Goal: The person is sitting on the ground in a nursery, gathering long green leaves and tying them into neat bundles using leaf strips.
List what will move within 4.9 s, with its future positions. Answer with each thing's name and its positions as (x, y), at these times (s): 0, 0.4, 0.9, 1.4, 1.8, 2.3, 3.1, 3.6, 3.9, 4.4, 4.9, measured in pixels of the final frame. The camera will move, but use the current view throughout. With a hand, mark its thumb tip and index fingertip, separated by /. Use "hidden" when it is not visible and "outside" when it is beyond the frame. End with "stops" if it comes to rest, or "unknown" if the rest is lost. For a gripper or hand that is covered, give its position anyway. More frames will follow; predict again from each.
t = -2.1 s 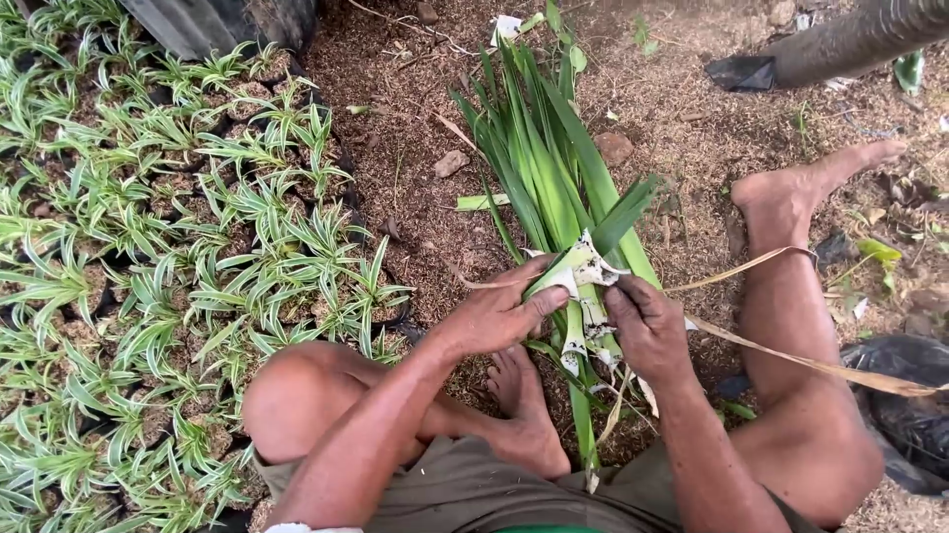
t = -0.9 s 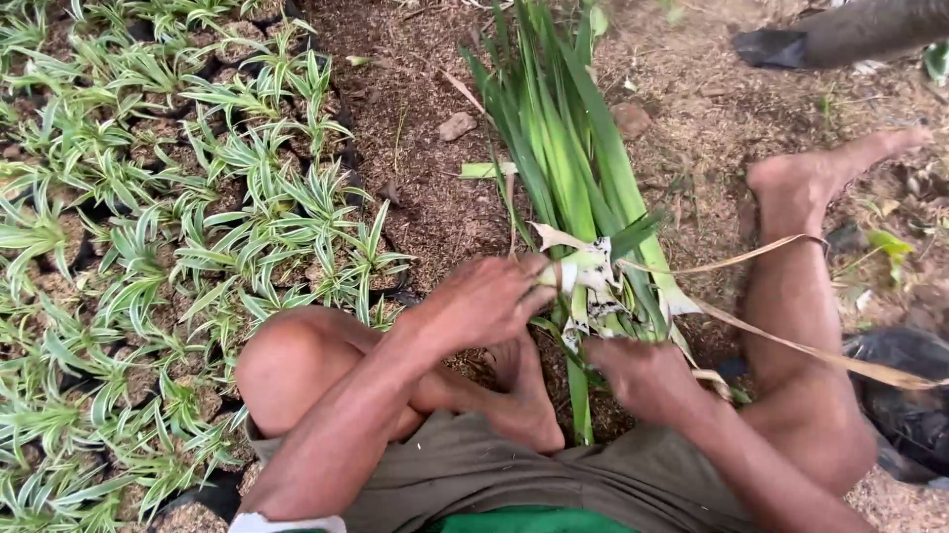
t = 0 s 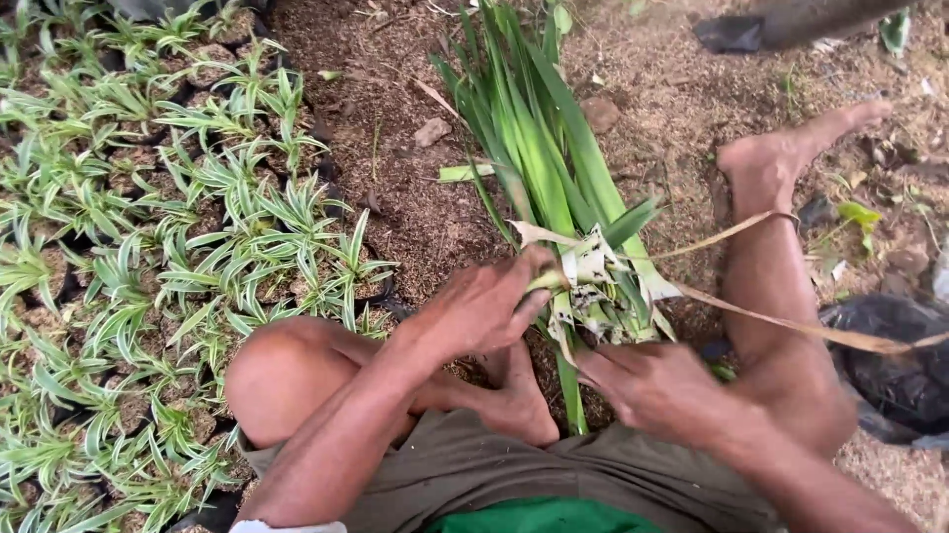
folded green leaf bundle with ragged white ends: (578, 264) (641, 338) (624, 281) (616, 326) (608, 315) (577, 269) (563, 265) (553, 351) (578, 334) (552, 334) (546, 356)
thin dry tying strip: (522, 207) (598, 325) (581, 285) (595, 277) (594, 269) (505, 210) (554, 267) (532, 275) (522, 279) (507, 284) (497, 298)
left hand: (537, 295)/(537, 269) (569, 354)/(571, 334) (552, 299)/(552, 294) (553, 300)/(548, 309) (544, 277)/(542, 285) (509, 235)/(508, 235) (520, 256)/(526, 272) (561, 297)/(551, 305) (549, 311)/(541, 320) (520, 324)/(523, 328) (525, 341)/(526, 328)
right hand: (597, 368)/(584, 360) (605, 261)/(587, 256) (585, 292)/(594, 292) (624, 243)/(608, 223) (622, 223)/(628, 201) (556, 347)/(542, 335) (571, 324)/(557, 317) (578, 361)/(565, 350) (579, 327)/(574, 327) (553, 324)/(553, 325) (550, 324)/(541, 322)

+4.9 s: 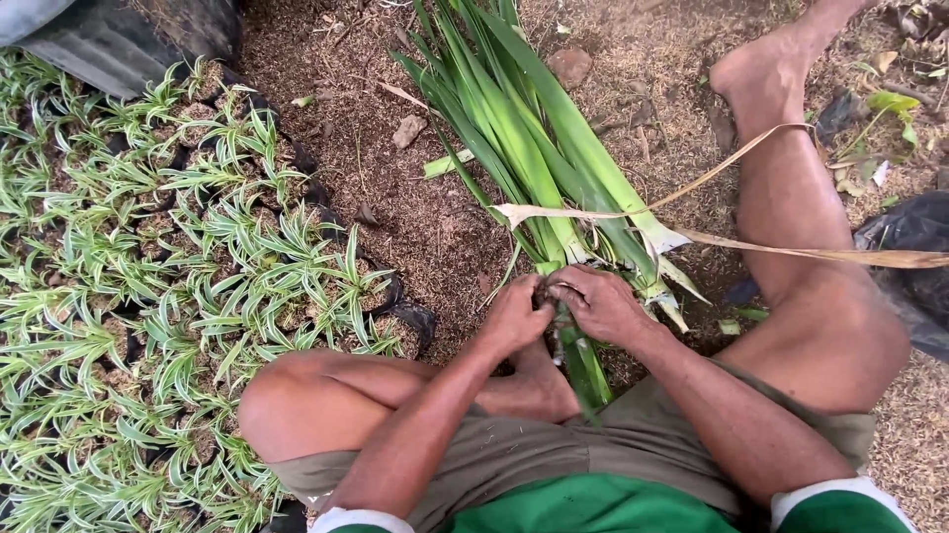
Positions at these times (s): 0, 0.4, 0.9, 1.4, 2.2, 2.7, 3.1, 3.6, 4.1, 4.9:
folded green leaf bundle with ragged white ends: (566, 318) (559, 319) (559, 313) (558, 305) (554, 300) (558, 299) (554, 290) (551, 308) (573, 300) (572, 302)
thin dry tying strip: (507, 272) (514, 267) (515, 264) (545, 277) (547, 278) (556, 275) (555, 267) (518, 267) (565, 283) (566, 284)
left hand: (547, 308)/(548, 294) (555, 288)/(558, 277) (550, 297)/(546, 287) (549, 296)/(549, 294) (543, 278)/(542, 282) (535, 279)/(528, 285) (526, 275)/(524, 283) (555, 289)/(565, 281) (566, 296)/(567, 289) (568, 295)/(566, 291)
right hand: (559, 288)/(550, 287) (571, 281)/(561, 271) (566, 272)/(559, 268) (572, 292)/(551, 248) (554, 290)/(559, 280) (583, 267)/(586, 268) (590, 266)/(594, 265) (587, 286)/(571, 285) (583, 280)/(573, 276) (588, 295)/(574, 243)

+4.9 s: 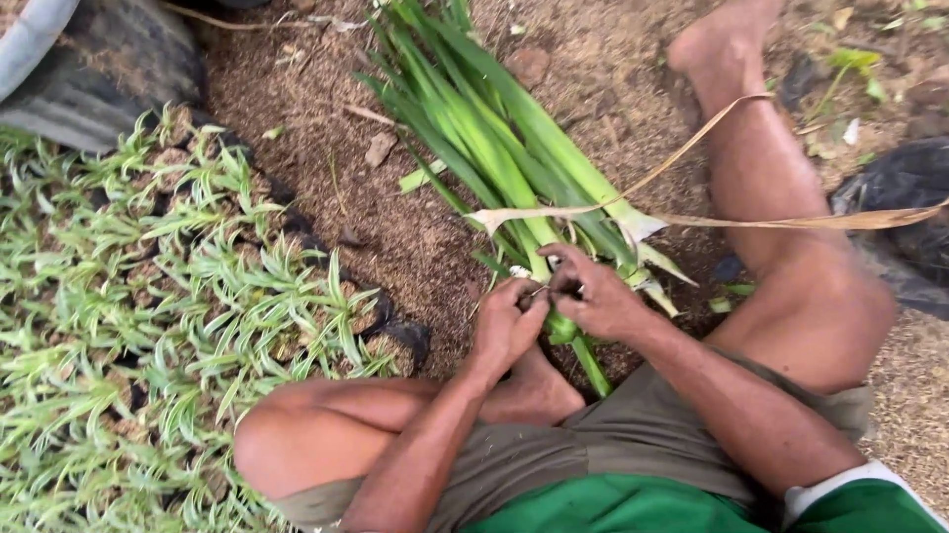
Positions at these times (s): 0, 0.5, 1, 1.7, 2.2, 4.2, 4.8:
folded green leaf bundle with ragged white ends: (549, 308) (541, 298) (555, 287) (836, 26) (871, 110) stops
long narrow dry leaf with pale base: (629, 191) (629, 191) (629, 191) (629, 191) (631, 153) hidden hidden
left hand: (544, 301)/(543, 296) (526, 285)/(532, 288) (527, 300)/(527, 293) (553, 339)/(547, 293) (548, 344)/(546, 306) (568, 242)/(558, 232) (544, 244)/(532, 247)
right hand: (561, 300)/(541, 249) (544, 291)/(540, 281) (582, 246)/(577, 250) (779, 127)/(778, 96) (723, 163)/(721, 156) (774, 70)/(843, 13) (609, 143)/(637, 105)

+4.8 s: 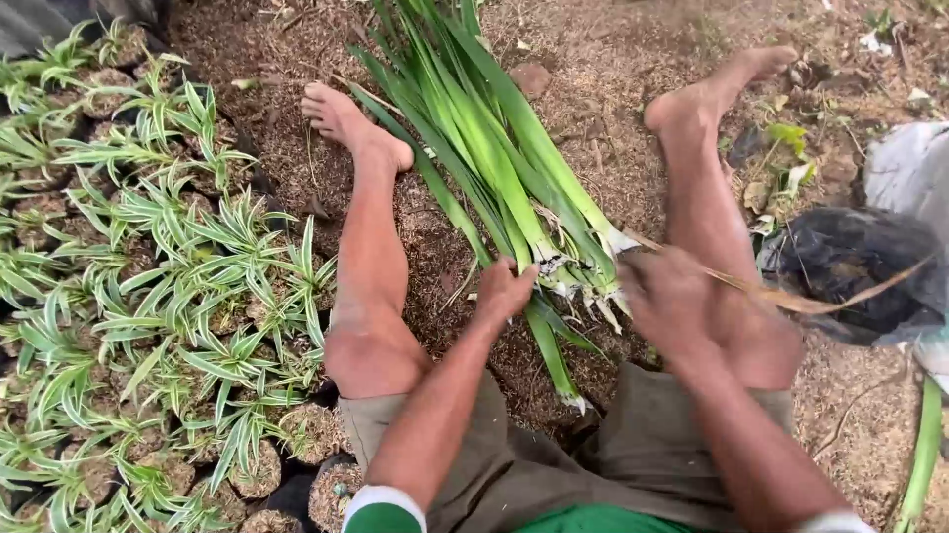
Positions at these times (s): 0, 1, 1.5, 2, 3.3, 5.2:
bunch of long green leaves: (501, 207) (505, 239) (512, 254) (521, 206) (568, 299) (550, 304)
left hand: (540, 274)/(519, 275) (534, 317)/(524, 306) (556, 374)/(558, 347) (529, 315)/(533, 313) (545, 332)/(533, 352) (511, 301)/(544, 340)
right hand: (635, 198)/(655, 172) (594, 278)/(584, 274) (565, 327)/(582, 326) (525, 385)/(543, 352) (586, 268)/(540, 239) (570, 312)/(555, 310)

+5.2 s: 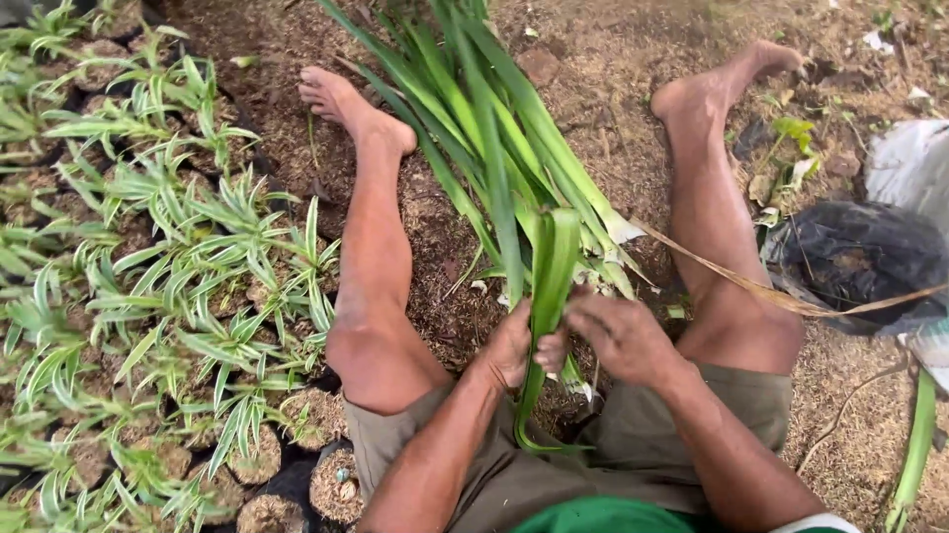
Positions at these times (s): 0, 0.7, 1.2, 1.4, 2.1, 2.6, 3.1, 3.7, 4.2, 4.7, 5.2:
bunch of long green leaves: (552, 281) (540, 277) (570, 266) (590, 283) (610, 312) (574, 261) (466, 229) (485, 254) (496, 237) (552, 296) (523, 305)
short frayed dry leaf strip: hidden (571, 299) (595, 311) (604, 233) (631, 247) (616, 278) (610, 255) stops
left hand: (533, 276)/(567, 316) (524, 261)/(540, 299) (542, 291)/(546, 282) (557, 305)/(565, 292) (599, 320)/(610, 282) (553, 264)/(549, 277) (503, 235)/(493, 210) (459, 234)/(487, 210) (497, 250)/(487, 216) (577, 351)/(543, 279) (488, 363)/(483, 315)
right hand: (594, 287)/(578, 285) (578, 330)/(575, 287) (613, 265)/(597, 253) (621, 250)/(617, 252) (652, 284)/(632, 271) (659, 354)/(652, 341) (676, 250)/(700, 215) (559, 367)/(563, 299) (633, 375)/(605, 301) (580, 286)/(560, 273) (569, 279)/(557, 281)

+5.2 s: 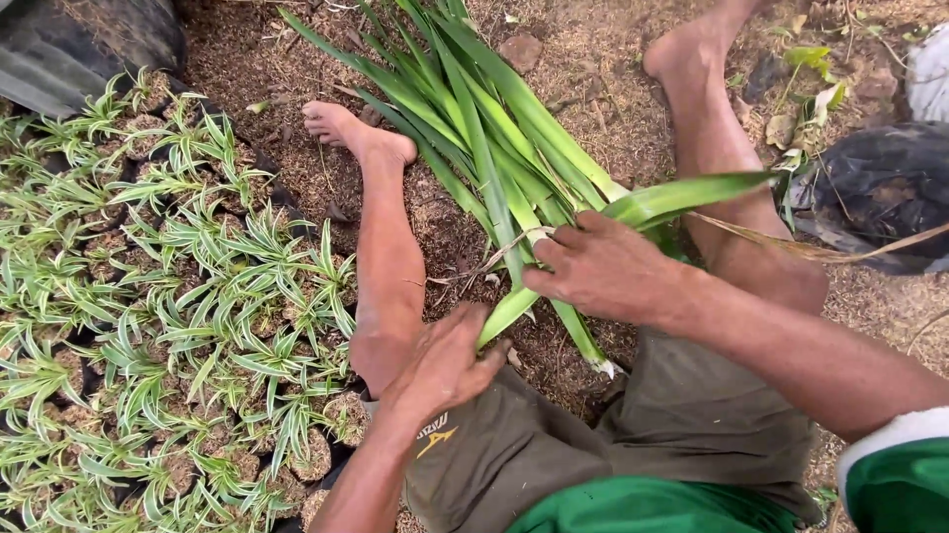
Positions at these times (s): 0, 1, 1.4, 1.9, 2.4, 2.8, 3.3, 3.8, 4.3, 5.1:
bunch of long green leaves: (522, 299) (537, 267) (514, 245) (493, 260) (469, 250) (486, 264) (525, 300) (533, 272) (519, 297) (558, 297)
left hand: (496, 357)/(491, 314) (509, 283)/(512, 293) (515, 254)/(515, 233) (453, 236)/(485, 222) (455, 226)/(482, 230) (516, 262)/(495, 252) (528, 325)/(527, 310) (544, 304)/(552, 286) (530, 317)/(528, 296) (552, 325)/(561, 316)
right hand: (561, 268)/(549, 272) (563, 258)/(570, 250) (531, 245)/(515, 231) (519, 265)/(516, 239) (499, 280)/(492, 248) (541, 281)/(545, 268) (562, 272)/(539, 269) (555, 252)/(528, 231) (510, 335)/(511, 259) (535, 278)/(528, 264)

